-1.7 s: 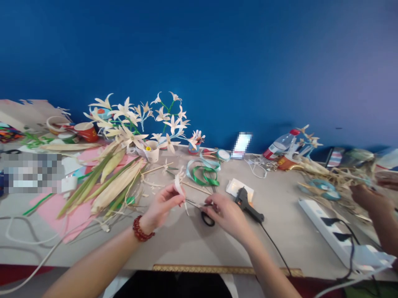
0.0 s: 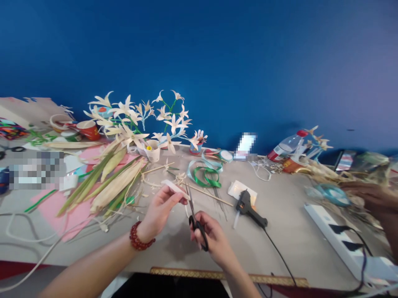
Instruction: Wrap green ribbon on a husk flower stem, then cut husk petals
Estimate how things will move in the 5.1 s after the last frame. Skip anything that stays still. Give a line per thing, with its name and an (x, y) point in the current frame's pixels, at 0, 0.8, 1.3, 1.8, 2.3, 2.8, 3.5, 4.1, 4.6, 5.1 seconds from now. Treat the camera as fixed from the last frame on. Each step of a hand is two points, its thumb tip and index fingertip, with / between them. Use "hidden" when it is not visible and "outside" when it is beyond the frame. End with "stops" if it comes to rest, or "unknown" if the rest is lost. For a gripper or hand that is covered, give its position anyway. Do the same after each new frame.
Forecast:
black-handled scissors: (195, 219) (189, 222) (187, 216) (186, 215) (186, 216) (185, 215) (184, 214) (183, 214) (183, 214) (202, 216)
pale corn husk strip: (175, 189) (173, 191) (172, 190) (172, 192) (172, 194) (170, 194) (158, 199) (157, 200) (158, 200) (179, 199)
right hand: (194, 231)/(196, 231) (189, 230)/(185, 231) (185, 223)/(181, 229) (184, 223)/(175, 228) (187, 222)/(173, 226) (186, 221)/(172, 224) (184, 222)/(172, 224) (182, 220)/(172, 221) (181, 221)/(172, 223) (198, 223)/(203, 221)

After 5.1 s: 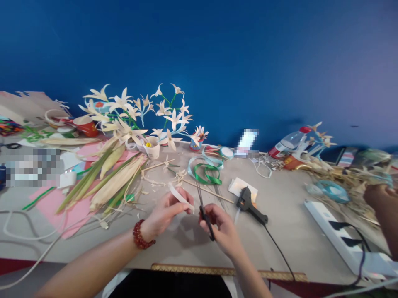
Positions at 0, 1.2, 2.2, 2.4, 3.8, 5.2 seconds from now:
black-handled scissors: (203, 213) (201, 226) (199, 223) stops
pale corn husk strip: (180, 196) (185, 190) stops
right hand: (199, 220)/(203, 218) (202, 234)/(202, 234) (197, 233)/(202, 231) (196, 233)/(201, 231) (196, 232)/(200, 233) (198, 232)/(203, 236)

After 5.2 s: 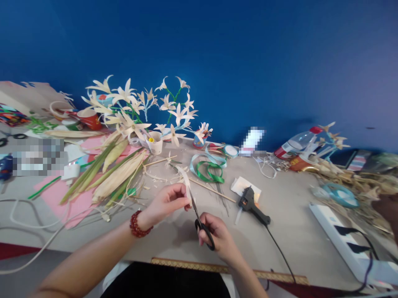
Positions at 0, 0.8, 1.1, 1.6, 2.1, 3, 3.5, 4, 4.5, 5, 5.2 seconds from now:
black-handled scissors: (200, 222) (201, 222) (201, 221) (202, 221) (203, 220) (215, 198) (209, 194) (208, 192) (208, 191) (201, 217) (198, 216)
pale corn husk strip: (187, 185) (189, 184) (189, 184) (189, 185) (190, 189) (194, 207) (193, 203) (191, 200) (189, 196) (184, 190) (183, 188)
left hand: (191, 200)/(187, 201) (193, 205)/(188, 206) (193, 206)/(189, 208) (194, 207)/(189, 209) (193, 207)/(188, 209) (196, 215)/(191, 214) (194, 206)/(190, 206) (188, 194)/(185, 197) (191, 197)/(189, 199) (188, 192)/(185, 196) (187, 191)/(184, 195)
right hand: (199, 230)/(203, 234) (200, 233)/(206, 233) (200, 232)/(206, 232) (202, 232)/(207, 233) (204, 231)/(210, 232) (202, 211)/(208, 204) (198, 205)/(206, 197) (194, 205)/(202, 197) (195, 203)/(203, 200) (200, 228)/(203, 223) (197, 227)/(200, 224)

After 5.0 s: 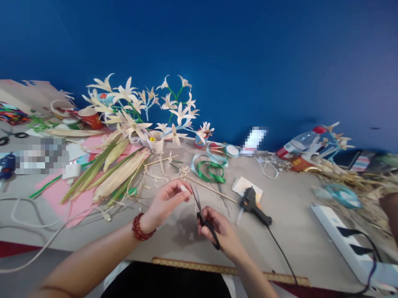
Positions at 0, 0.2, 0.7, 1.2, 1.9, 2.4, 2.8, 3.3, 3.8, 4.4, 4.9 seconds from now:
black-handled scissors: (202, 217) (199, 216) (198, 216) (199, 216) (202, 217) (203, 217) (204, 217) (205, 218) (206, 219) (207, 219) (213, 216)
pale corn husk strip: (185, 190) (184, 188) (183, 188) (184, 188) (188, 193) (189, 194) (189, 194) (189, 196) (190, 198) stops
left hand: (190, 193)/(187, 196) (189, 191)/(186, 195) (189, 191)/(185, 194) (188, 191)/(186, 193) (194, 198)/(189, 199) (195, 199)/(186, 200) (195, 200)/(187, 201) (197, 201)/(194, 202) (197, 204)/(196, 203) (196, 206)/(196, 205) (197, 203)/(193, 206)
right hand: (201, 228)/(204, 223) (198, 228)/(201, 225) (195, 226)/(201, 225) (195, 225)/(205, 226) (201, 227)/(208, 225) (200, 228)/(210, 225) (199, 231)/(211, 227) (200, 232)/(213, 227) (202, 234)/(216, 228) (201, 234)/(218, 228) (215, 223)/(221, 219)

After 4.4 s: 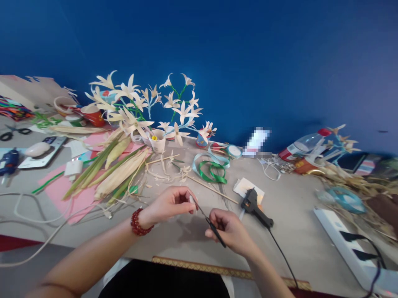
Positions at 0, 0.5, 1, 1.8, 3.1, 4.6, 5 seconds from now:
black-handled scissors: (208, 220) (214, 217) (218, 220) (219, 224) stops
pale corn husk strip: (192, 199) (194, 200) (196, 201) (194, 198) (198, 195) (198, 195) (195, 199)
thin wooden stick: (213, 190) (213, 190) (213, 190) (209, 187) (190, 189) (195, 184) (213, 190)
left hand: (197, 206)/(197, 205) (198, 203)/(194, 206) (200, 203)/(195, 204) (196, 196)/(193, 199) (194, 199)/(193, 202) (193, 195)/(191, 199) (193, 197)/(191, 200)
right hand: (202, 234)/(218, 229) (216, 223)/(222, 220) (218, 225)/(222, 222) (215, 192)/(216, 192) (197, 197)/(199, 214) (203, 195)/(205, 210) (216, 191)/(221, 213)

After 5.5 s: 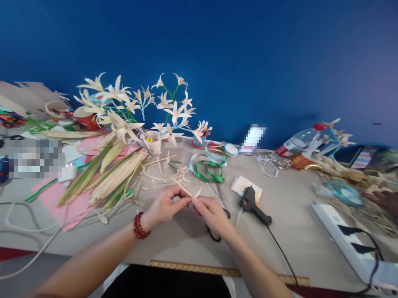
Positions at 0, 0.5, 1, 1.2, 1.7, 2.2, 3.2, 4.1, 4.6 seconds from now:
pale corn husk strip: (196, 195) (193, 198) (194, 194) (193, 194) (193, 196) (195, 196) (192, 195) (194, 198) (194, 207)
thin wooden stick: (187, 192) (219, 181) (205, 182) (205, 183) (186, 187) (188, 190) (215, 183) (209, 193) (201, 191)
left hand: (190, 198)/(189, 201) (190, 199)/(187, 201) (192, 198)/(191, 195) (191, 197)/(192, 197) (190, 198)/(191, 199) (191, 200)/(193, 201) (190, 197)/(189, 200) (186, 204)/(192, 204) (190, 216)/(193, 221)
right hand: (192, 199)/(198, 215) (213, 190)/(209, 193) (195, 198)/(197, 199) (193, 199)/(195, 201) (193, 196)/(193, 210) (194, 197)/(198, 215) (210, 193)/(218, 216) (210, 191)/(212, 199) (202, 214)/(199, 214)

